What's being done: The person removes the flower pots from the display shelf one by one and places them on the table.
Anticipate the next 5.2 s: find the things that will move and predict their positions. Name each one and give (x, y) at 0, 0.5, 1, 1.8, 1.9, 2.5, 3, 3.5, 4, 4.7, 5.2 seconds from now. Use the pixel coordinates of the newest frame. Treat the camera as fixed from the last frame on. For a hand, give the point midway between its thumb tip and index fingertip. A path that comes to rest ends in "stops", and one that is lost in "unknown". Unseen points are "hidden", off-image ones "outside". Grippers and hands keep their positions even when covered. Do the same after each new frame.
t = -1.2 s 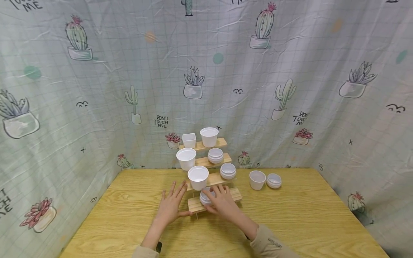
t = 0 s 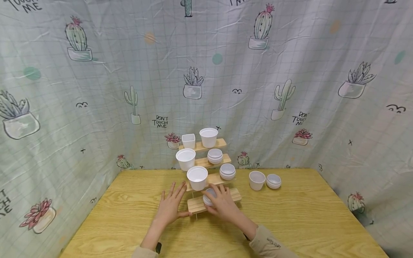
small round white ribbed pot: (210, 197) (215, 197) (216, 198) (221, 199) (223, 199) (237, 201) (248, 199) (260, 199) (271, 195) (282, 190) (288, 185)
right hand: (202, 199) (207, 199) (208, 200) (213, 201) (215, 201) (230, 204) (241, 201) (253, 202) (264, 196) (275, 191) (281, 187)

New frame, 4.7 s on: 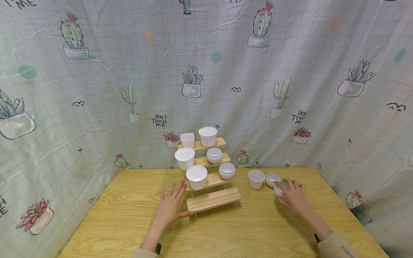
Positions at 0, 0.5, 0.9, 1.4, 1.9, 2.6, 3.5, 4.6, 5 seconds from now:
small round white ribbed pot: (281, 188) (288, 184) stops
right hand: (275, 189) (281, 186) (280, 181) (284, 181) (284, 181) (282, 181) (283, 182) (259, 182) (249, 180)

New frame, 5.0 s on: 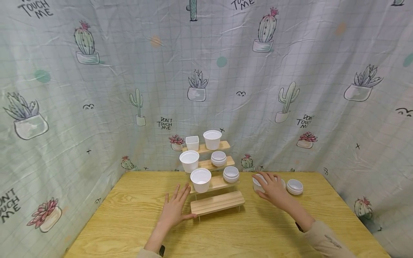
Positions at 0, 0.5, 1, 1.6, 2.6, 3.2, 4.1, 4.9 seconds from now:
small round white ribbed pot: (231, 174) (231, 174) (231, 174) (231, 174) (231, 174) (231, 175) (234, 179) (241, 187)
right hand: (253, 184) (242, 182) (234, 180) (226, 178) (223, 176) (223, 176) (228, 182) (235, 189)

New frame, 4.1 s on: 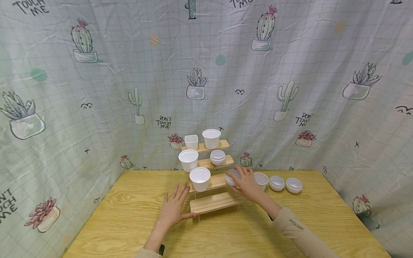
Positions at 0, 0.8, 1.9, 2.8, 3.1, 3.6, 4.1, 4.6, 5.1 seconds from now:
small round white ribbed pot: (233, 178) (240, 185) (252, 194) (262, 197) stops
right hand: (227, 180) (234, 188) (244, 196) (255, 200) stops

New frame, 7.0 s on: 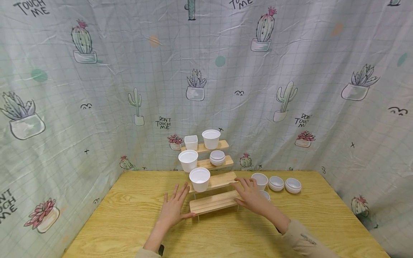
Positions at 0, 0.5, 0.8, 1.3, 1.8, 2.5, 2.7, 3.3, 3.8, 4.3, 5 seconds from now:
large white tapered pot: (199, 179) (199, 179) (199, 179) (199, 179) (199, 179) (199, 179) (199, 179) (200, 179) (201, 179) (204, 181) (207, 185)
right hand: (231, 192) (220, 189) (214, 188) (204, 184) (196, 180) (193, 181) (192, 181) (193, 180) (195, 181) (197, 184) (201, 188)

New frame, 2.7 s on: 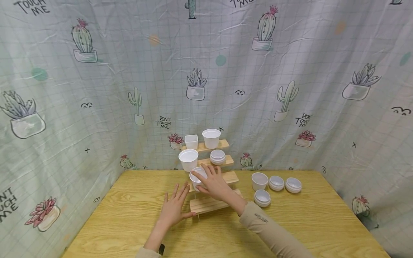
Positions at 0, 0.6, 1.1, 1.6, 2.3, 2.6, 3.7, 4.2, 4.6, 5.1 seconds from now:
large white tapered pot: (199, 178) (201, 178) (202, 179) (205, 181) (208, 184) (212, 186) (236, 193) (248, 197) (256, 198) (266, 200)
right hand: (192, 180) (193, 180) (195, 181) (197, 184) (201, 187) (205, 189) (229, 196) (242, 198) (249, 200) (259, 201)

